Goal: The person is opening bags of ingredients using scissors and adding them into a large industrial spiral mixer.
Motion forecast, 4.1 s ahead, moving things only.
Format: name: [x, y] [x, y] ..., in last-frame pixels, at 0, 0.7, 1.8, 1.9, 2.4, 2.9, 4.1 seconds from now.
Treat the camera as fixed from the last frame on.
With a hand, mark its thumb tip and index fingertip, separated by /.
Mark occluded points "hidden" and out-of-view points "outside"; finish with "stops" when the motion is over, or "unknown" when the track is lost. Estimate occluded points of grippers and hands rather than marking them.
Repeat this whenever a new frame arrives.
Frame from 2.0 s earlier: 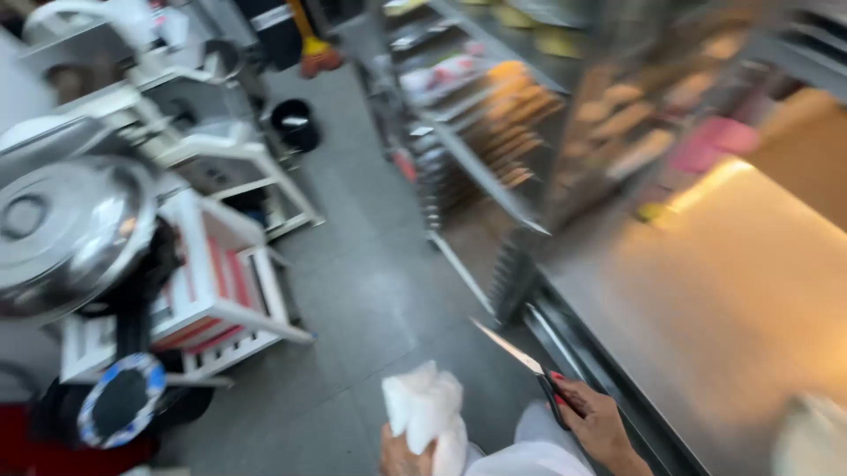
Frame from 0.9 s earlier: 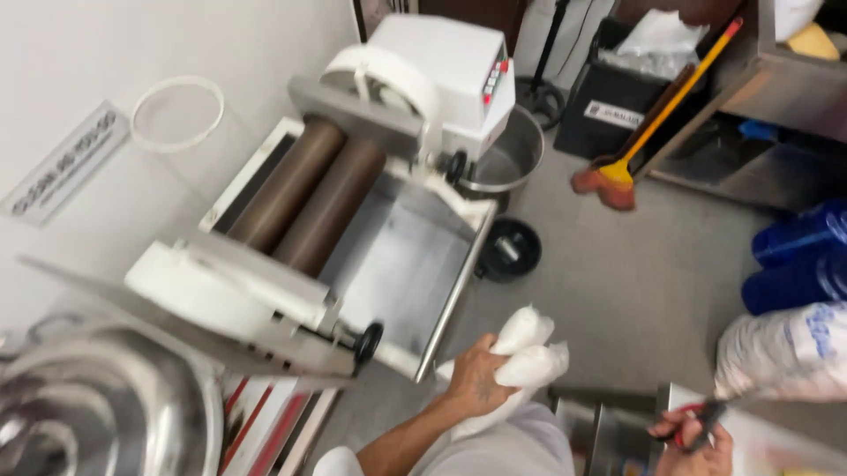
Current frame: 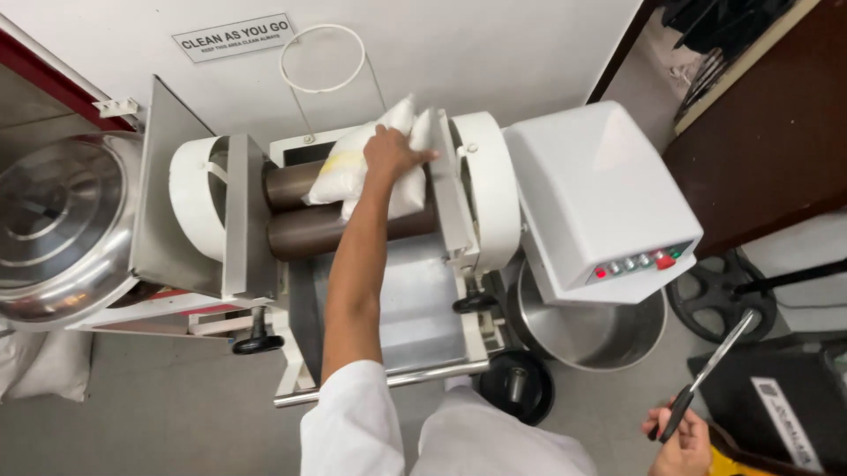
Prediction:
red and black scissors: [693, 386] outside [800, 126] [807, 111] [817, 73] [812, 110] [769, 225]
large clear bag of flour: [394, 178] [615, 214] [613, 209] [644, 199] [706, 116] [682, 139] [655, 198]
large clear bag of flour: [347, 161] [432, 166] stops
bunch of small yellow and white ingredient packets: hidden hidden [588, 213] [620, 198] hidden hidden [652, 201]
left hand: [440, 154]/[403, 150] [669, 170]/[668, 168] [605, 243]/[606, 252] [641, 225]/[641, 237] [761, 84]/[761, 102] [705, 146]/[711, 146] [727, 237]/[724, 241]
right hand: [665, 409]/[674, 402] outside [810, 150]/[805, 149] [817, 131]/[810, 132] [827, 96]/[819, 97] [838, 126]/[822, 129] [794, 223]/[791, 225]

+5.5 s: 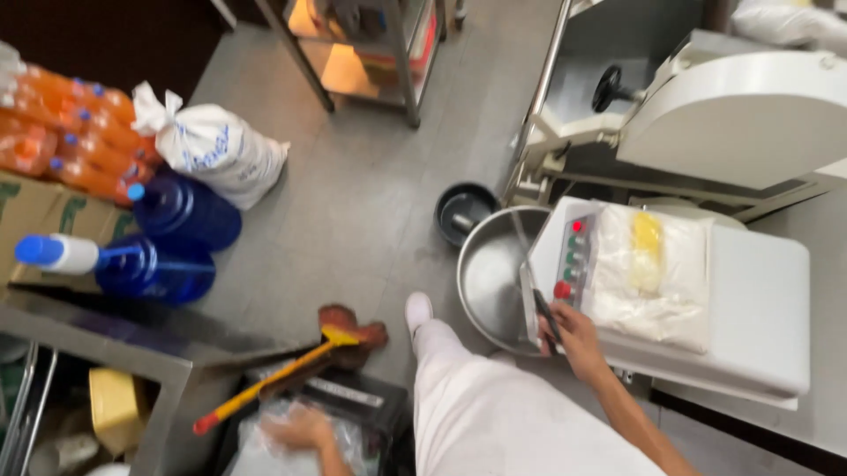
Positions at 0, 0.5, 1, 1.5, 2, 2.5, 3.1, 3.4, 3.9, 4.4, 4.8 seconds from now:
red and black scissors: [535, 288] [729, 381] [748, 332] [769, 280] [617, 238] [554, 148] [618, 172] [675, 205] [784, 222] [747, 243] [548, 193]
bunch of small yellow and white ingredient packets: [646, 251] [655, 259] [648, 264] [659, 255] [574, 224] [484, 164] [543, 216] [584, 290] [621, 257] [588, 232] [501, 251]
left hand: [303, 405]/[282, 417] [625, 298]/[634, 287] [629, 261]/[646, 267] [627, 245]/[633, 251] [588, 145]/[598, 152] [474, 102]/[478, 108] [514, 144]/[518, 152] [569, 194]/[582, 207] [591, 169]/[590, 173] [573, 113]/[577, 125] [462, 224]/[485, 230]
right hand: [539, 315]/[540, 320] [709, 378]/[714, 364] unknown

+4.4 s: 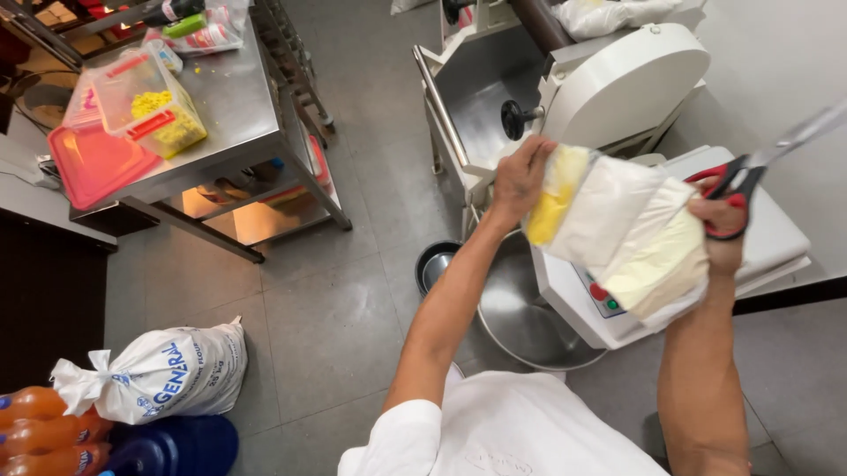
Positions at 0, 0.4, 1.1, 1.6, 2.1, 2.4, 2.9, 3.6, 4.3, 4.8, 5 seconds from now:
red and black scissors: [752, 165] [548, 216] [600, 236] [560, 234] [543, 228] [559, 207] [539, 206] [554, 373] [540, 331] [543, 324] [544, 339]
bunch of small yellow and white ingredient packets: [617, 227] [541, 287] [551, 210] [505, 242] [482, 220] [516, 205] [490, 209] [508, 277] [525, 298] [523, 297] [516, 293]
left hand: [547, 148]/[550, 154] [494, 286]/[513, 277] [556, 233]/[545, 219] [511, 258]/[492, 237] [496, 253]/[479, 225] [524, 232]/[512, 208] [485, 224]/[472, 208] [501, 295]/[483, 262] [518, 312]/[510, 290] [520, 313]/[515, 293] [508, 306]/[510, 292]
right hand: [693, 204]/[707, 188] [537, 249]/[550, 232] [586, 257]/[579, 250] [531, 255]/[533, 226] [524, 244]/[529, 244] [528, 215]/[532, 202] [510, 224]/[523, 217] [563, 390]/[553, 391] [545, 335]/[539, 349] [545, 337]/[547, 346] [546, 356]/[553, 362]

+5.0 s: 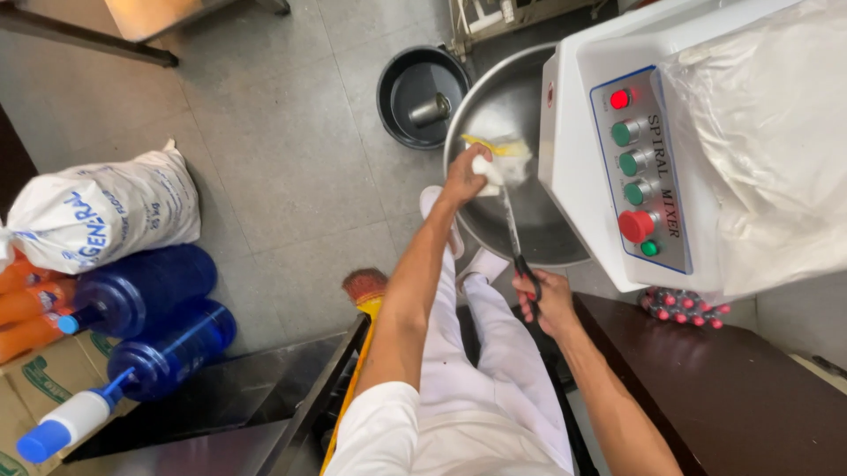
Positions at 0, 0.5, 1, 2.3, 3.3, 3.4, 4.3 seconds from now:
red and black scissors: [517, 254] [541, 225] [496, 164] [526, 176] [534, 180] [534, 181] [540, 191]
bunch of small yellow and white ingredient packets: [498, 163] [507, 140] [511, 153] [507, 185] [516, 191] [518, 191] [517, 201]
left hand: [483, 182]/[490, 160] [494, 164]/[502, 152] [492, 175]/[493, 182] [487, 187]/[486, 182] [480, 173]/[484, 173] [481, 174]/[484, 173] [486, 188]/[481, 180]
right hand: [514, 280]/[522, 286] [545, 241]/[553, 226] [507, 189]/[512, 169] [532, 210]/[541, 196] [536, 210]/[547, 196] stops

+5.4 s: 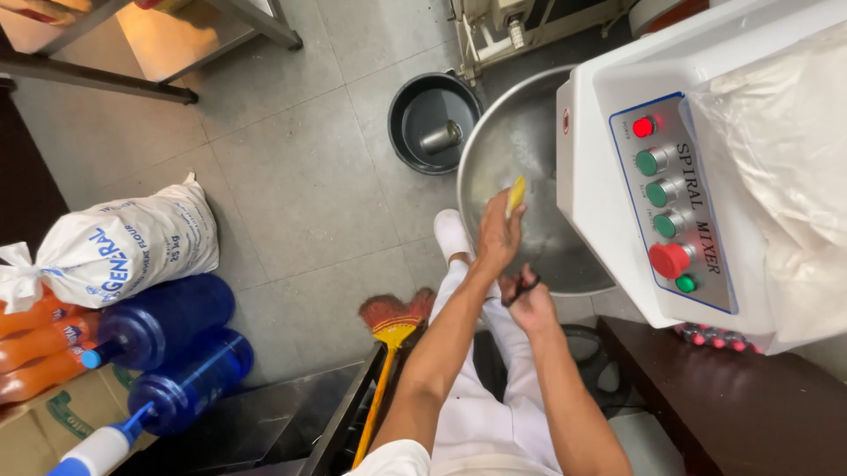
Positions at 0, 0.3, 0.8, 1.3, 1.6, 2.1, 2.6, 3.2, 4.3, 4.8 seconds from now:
red and black scissors: [521, 284] [539, 247] [560, 231] hidden hidden hidden [553, 247] [563, 240] [563, 240] [554, 300]
bunch of small yellow and white ingredient packets: [516, 201] [503, 203] [526, 210] [525, 225] [527, 222] [524, 216] [516, 210] [525, 227] [523, 216] [497, 195]
left hand: [524, 205]/[514, 189] [513, 189]/[480, 181] [509, 196]/[489, 182] [512, 222]/[508, 200] [505, 214]/[497, 197] [503, 204]/[492, 190] [514, 197]/[494, 192] [523, 223]/[505, 214] [511, 214]/[501, 198] [503, 211]/[488, 192]
right hand: [524, 261]/[518, 273] [537, 221]/[532, 221] [558, 224]/[554, 232] [554, 220]/[559, 234] [564, 221]/[563, 233] [568, 228]/[562, 237] [546, 226]/[547, 234] [565, 225]/[566, 238] [553, 230]/[564, 235] [536, 307]/[538, 319]

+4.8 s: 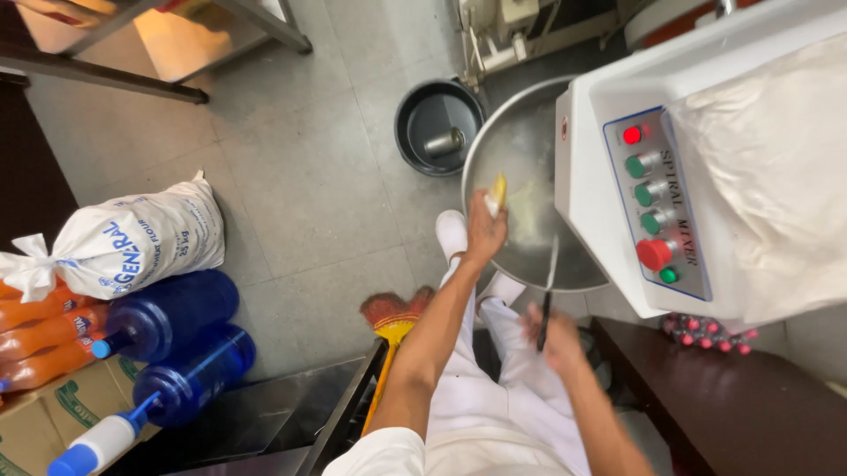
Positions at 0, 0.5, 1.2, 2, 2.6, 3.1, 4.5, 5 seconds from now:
red and black scissors: [548, 294] [579, 222] [595, 233] [524, 193] [613, 459] [570, 454] [667, 364] outside
bunch of small yellow and white ingredient packets: [496, 196] [514, 250] [524, 286] [444, 255] [390, 238] [410, 294] [486, 367] [305, 376]
left hand: [502, 211]/[488, 193] [526, 279]/[502, 246] [504, 243]/[526, 233] [407, 200]/[436, 193] [377, 256]/[384, 191] [409, 320]/[397, 250] outside/[456, 357] [380, 458]/[262, 306]
right hand: [532, 300]/[533, 311] [533, 240]/[559, 245] [528, 263]/[556, 249] [449, 233]/[485, 228] outside/[580, 454] outside/[553, 463] [607, 409]/[647, 420] outside

